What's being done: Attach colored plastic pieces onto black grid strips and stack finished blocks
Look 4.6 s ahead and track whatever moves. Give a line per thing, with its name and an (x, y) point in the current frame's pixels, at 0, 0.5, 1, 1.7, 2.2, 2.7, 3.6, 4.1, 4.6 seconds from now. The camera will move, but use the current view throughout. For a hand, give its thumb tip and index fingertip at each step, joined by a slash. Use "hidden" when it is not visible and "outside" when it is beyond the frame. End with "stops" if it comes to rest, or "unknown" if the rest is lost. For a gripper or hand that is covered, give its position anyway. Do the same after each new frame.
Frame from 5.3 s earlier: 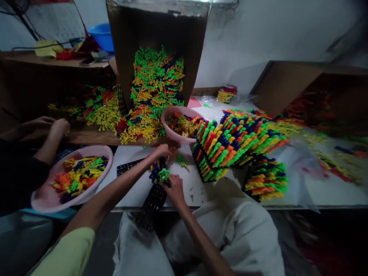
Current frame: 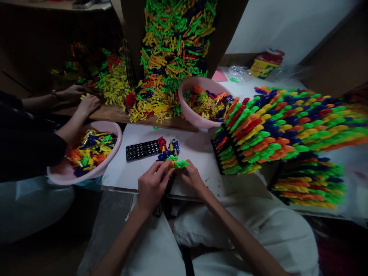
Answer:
black grid strip with colored figures: (165, 192) (161, 191) (161, 191) (162, 194) (161, 193) (164, 192) (178, 193) (171, 185) (171, 186)
yellow plastic figure: (172, 164) (170, 165) (170, 165) hidden hidden (182, 166) stops
green plastic figure: (181, 164) (180, 161) (180, 163) (180, 165) (176, 163) (180, 164) (189, 159) stops
dark blue plastic figure: (174, 146) (174, 146) (174, 146) (174, 146) (174, 146) (173, 146) (192, 174) (195, 170) (189, 172)
left hand: (170, 171)/(171, 161) (166, 170)/(168, 165) (165, 170)/(167, 164) (171, 167)/(175, 157) (169, 171)/(173, 164) (167, 142)/(175, 142) (191, 187)/(185, 185) (169, 187)/(171, 182) (170, 187)/(171, 183)
right hand: (176, 171)/(175, 169) (175, 170)/(173, 165) (175, 172)/(173, 168) (176, 172)/(174, 171) (174, 170)/(174, 167) (179, 170)/(179, 168) (186, 187)/(184, 182) (189, 175)/(189, 170) (186, 176)/(184, 171)

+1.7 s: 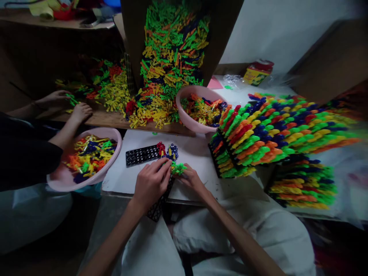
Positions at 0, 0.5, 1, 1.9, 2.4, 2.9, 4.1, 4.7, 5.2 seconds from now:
black grid strip with colored figures: (161, 198) (161, 197) (164, 197) (177, 196) (170, 189) (171, 190) (171, 188) (170, 187) (170, 190)
green plastic figure: (179, 169) (175, 167) (179, 168) (187, 163) stops
dark blue plastic figure: (173, 152) (173, 152) (172, 150) (189, 177) (193, 174) (187, 176) (187, 170) (186, 171) (199, 174)
red plastic figure: (161, 148) (161, 148) (161, 148) (161, 148) (161, 148) (161, 148) (161, 148) (160, 149) (159, 171)
left hand: (170, 171)/(173, 161) (168, 174)/(172, 168) (166, 147)/(174, 146) (190, 190)/(184, 188) (168, 191)/(170, 186) (169, 191)/(170, 187) (169, 191)/(171, 188) (161, 157)/(158, 159) (168, 176)/(163, 172)
right hand: (175, 176)/(173, 175) (173, 174)/(173, 171) (178, 174)/(178, 172) (184, 190)/(183, 185) (188, 179)/(188, 174) (184, 179)/(183, 174) (183, 175)/(185, 177) stops

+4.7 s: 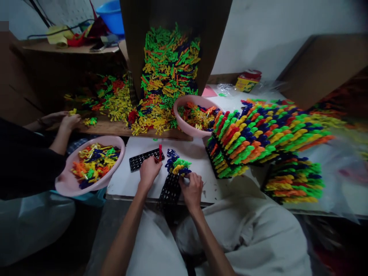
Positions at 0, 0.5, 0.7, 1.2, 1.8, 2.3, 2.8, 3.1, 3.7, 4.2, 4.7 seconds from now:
black grid strip with colored figures: (171, 189) (171, 191) (172, 192) (173, 193) (178, 190) (182, 190) (181, 192) (182, 196) (187, 194) stops
dark blue plastic figure: (185, 172) (197, 174) stops
red plastic figure: (160, 153) (160, 172) (163, 173) (168, 170) (178, 169) stops
dark blue plastic figure: (171, 154) (171, 154) (171, 154) (171, 154) (171, 154) (178, 155) (169, 165) (177, 178) (182, 177) stops
left hand: (162, 161)/(159, 163) (168, 178)/(164, 174) (171, 174)/(167, 172) (171, 174)/(168, 173) (169, 174)/(169, 174) (176, 161)/(173, 162) (171, 186)/(171, 181) (188, 187)/(183, 183) (182, 180)/(179, 182) stops
right hand: (182, 175)/(184, 177) (182, 175)/(184, 177) (182, 175)/(184, 177) (182, 175)/(184, 177) (186, 176)/(189, 178) (192, 178)/(194, 180) (190, 178)/(192, 179) (190, 177)/(193, 179) (192, 180)/(192, 178) (191, 180)/(191, 180) (194, 180)/(191, 178)

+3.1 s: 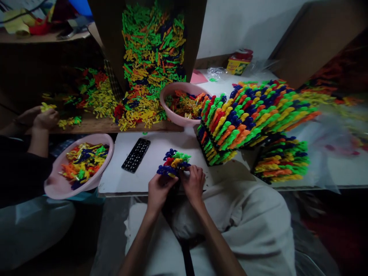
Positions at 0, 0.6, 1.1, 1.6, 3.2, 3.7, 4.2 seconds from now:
black grid strip with colored figures: (174, 187) (180, 185) (177, 185) (178, 183) (176, 173) stops
dark blue plastic figure: (167, 171) (173, 169) (173, 167) (172, 167) hidden hidden hidden
left hand: (178, 179)/(173, 175) (173, 172)/(171, 175) stops
right hand: (181, 169)/(184, 170) (184, 171)/(184, 169) (183, 171)/(183, 171) (186, 171)/(183, 169) (187, 163)/(184, 159) (187, 164)/(184, 159) (185, 162)/(183, 158)

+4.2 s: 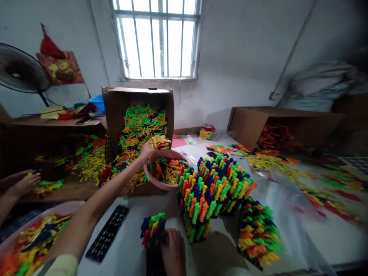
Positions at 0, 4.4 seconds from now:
black grid strip with colored figures: (155, 258) (160, 272)
handful of colored plastic figures: (160, 143) (137, 214)
right hand: (165, 239)/(163, 233) outside

